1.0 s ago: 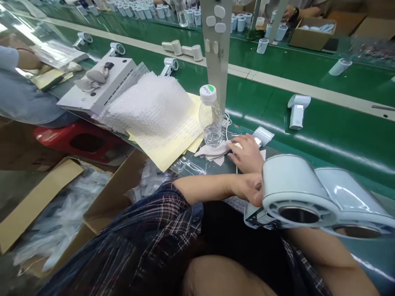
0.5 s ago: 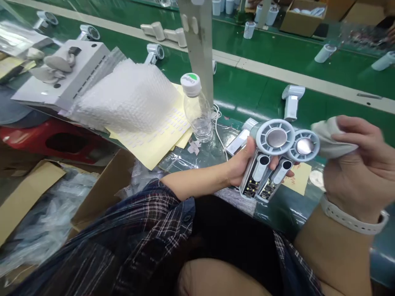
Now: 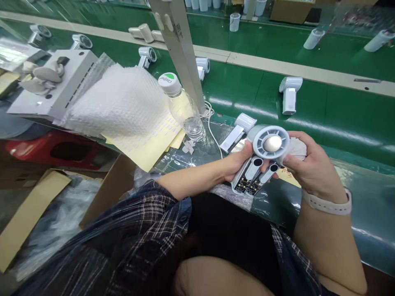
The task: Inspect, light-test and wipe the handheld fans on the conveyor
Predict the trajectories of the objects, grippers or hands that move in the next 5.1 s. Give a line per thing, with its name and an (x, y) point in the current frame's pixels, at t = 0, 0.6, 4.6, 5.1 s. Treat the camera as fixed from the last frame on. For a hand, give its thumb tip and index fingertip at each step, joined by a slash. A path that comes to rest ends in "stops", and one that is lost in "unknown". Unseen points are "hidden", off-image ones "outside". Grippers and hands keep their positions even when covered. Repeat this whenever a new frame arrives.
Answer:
light blue handheld fan: (262, 155) (266, 164) (262, 215) (271, 161)
light blue handheld fan: (273, 170) (286, 175) (303, 232) (289, 170)
white wiping cloth: (308, 138) (295, 151) (273, 147) (275, 153)
clear plastic bottle with white cap: (182, 109) (182, 109) (193, 93) (182, 101)
left hand: (245, 142)/(262, 173) (253, 146)/(263, 183) (250, 190)/(267, 186) (266, 148)/(272, 181)

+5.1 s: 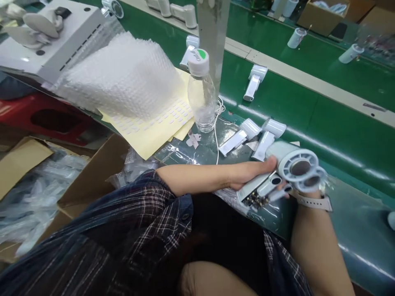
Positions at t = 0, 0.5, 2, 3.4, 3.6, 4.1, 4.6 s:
light blue handheld fan: (281, 171) (267, 174) (269, 172) (270, 173) (269, 174) (266, 174) (272, 157)
light blue handheld fan: (299, 184) (281, 190) (284, 189) (283, 184) (281, 181) (284, 181) (280, 174)
white wiping cloth: (288, 165) (288, 171) (300, 167) (303, 166) (302, 166) (293, 166) (291, 169)
left hand: (281, 158)/(277, 191) (283, 170)/(272, 187) (295, 174)/(279, 182) (286, 161)/(273, 189) (284, 160)/(274, 188) (289, 166)/(272, 190) (272, 150)/(269, 172)

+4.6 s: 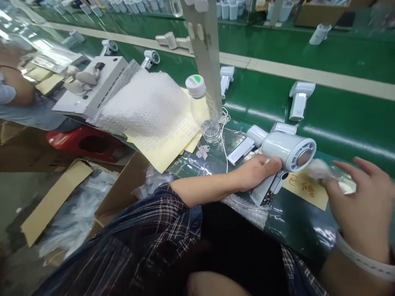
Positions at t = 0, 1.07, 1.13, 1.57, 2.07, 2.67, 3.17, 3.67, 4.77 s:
light blue handheld fan: (281, 162) (259, 153) (255, 142) (256, 142) (252, 142) (242, 148) (246, 146) (256, 139) (248, 147)
light blue handheld fan: (278, 183) (283, 119) (307, 88) (338, 53) (335, 56) (309, 38) stops
light blue handheld fan: (301, 99) (301, 99) (301, 99) (301, 99) (301, 99) (322, 105) (274, 159) (295, 161) (264, 156)
white charging cable: (224, 148) (224, 148) (224, 148) (224, 148) (224, 148) (224, 148) (250, 201) (246, 208) (241, 202)
left hand: (278, 156)/(282, 178) (271, 148)/(276, 144) (270, 152)/(270, 150) (250, 160)/(238, 151) (249, 148)/(260, 149) (247, 133)/(252, 139) (237, 139)/(257, 148) (241, 127)/(268, 148) (224, 148)/(258, 160)

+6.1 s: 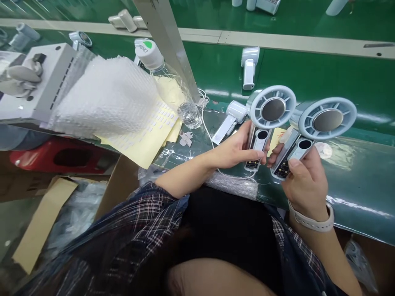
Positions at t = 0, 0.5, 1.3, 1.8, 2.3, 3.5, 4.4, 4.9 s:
light blue handheld fan: (267, 123) (264, 121) (262, 121) (261, 121) (262, 122) (269, 124) (267, 124) (279, 129)
light blue handheld fan: (315, 133) (309, 135) (305, 135) (306, 136) (306, 137) (315, 135) (310, 145) (325, 142)
left hand: (271, 160)/(264, 133) (269, 155)/(262, 136) (268, 144)/(264, 128) (265, 142)/(264, 128) (272, 149)/(258, 130) (258, 131)/(259, 127) (258, 138)/(266, 125) (265, 148)/(263, 131)
right hand: (286, 157)/(286, 146) (282, 158)/(281, 146) (282, 153)/(280, 143) (284, 152)/(283, 144) (297, 149)/(289, 141) (308, 148)/(294, 145) (317, 149)/(290, 148) (328, 149)/(318, 138)

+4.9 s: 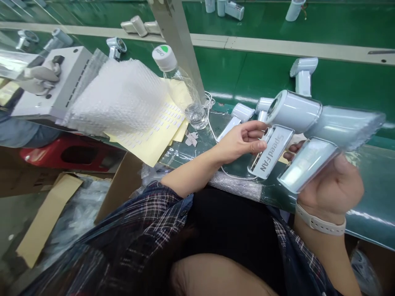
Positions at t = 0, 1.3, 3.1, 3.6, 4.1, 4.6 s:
light blue handheld fan: (285, 130) (271, 167) (231, 108) (363, 140) hidden hidden
light blue handheld fan: (330, 144) (316, 180) hidden (387, 152) hidden hidden
light blue handheld fan: (235, 120) (235, 120) (235, 120) (235, 120) (252, 109) (252, 118)
light blue handheld fan: (303, 76) (303, 76) (303, 76) (303, 76) (303, 76) (288, 77)
left hand: (272, 148)/(269, 132) (268, 154)/(284, 149) (248, 151)/(265, 94) (268, 145)/(263, 116) (250, 126)/(241, 107) (264, 131)/(256, 118)
right hand: (334, 151)/(324, 139) (281, 185)/(306, 161) unknown

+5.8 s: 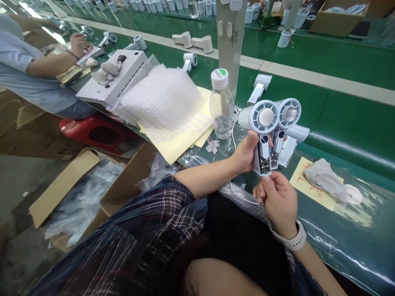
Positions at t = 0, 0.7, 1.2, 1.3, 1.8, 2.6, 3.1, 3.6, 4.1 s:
light blue handheld fan: (262, 132) (261, 136) (265, 129) (279, 147) (295, 142) (295, 143) (289, 141) (292, 143) (286, 142)
light blue handheld fan: (284, 126) (287, 126) (283, 123) (305, 137) (350, 156) (341, 159) (332, 163) (335, 162) (331, 161)
white charging cable: (244, 196) (250, 194) (282, 189) stops
left hand: (249, 130)/(265, 146) (244, 136)/(265, 152) (254, 131)/(277, 141) (277, 161)/(280, 159) (291, 165)/(285, 147) (292, 173)/(285, 153) (293, 162)/(285, 151) (292, 164)/(282, 150) (291, 152)/(272, 145)
right hand: (266, 172)/(263, 183) (274, 173)/(269, 184) (293, 177)/(287, 173) (297, 177)/(299, 160) (309, 170)/(318, 161) (307, 174)/(315, 166) (306, 173)/(309, 167) (312, 173)/(314, 166) (321, 168)/(315, 166)

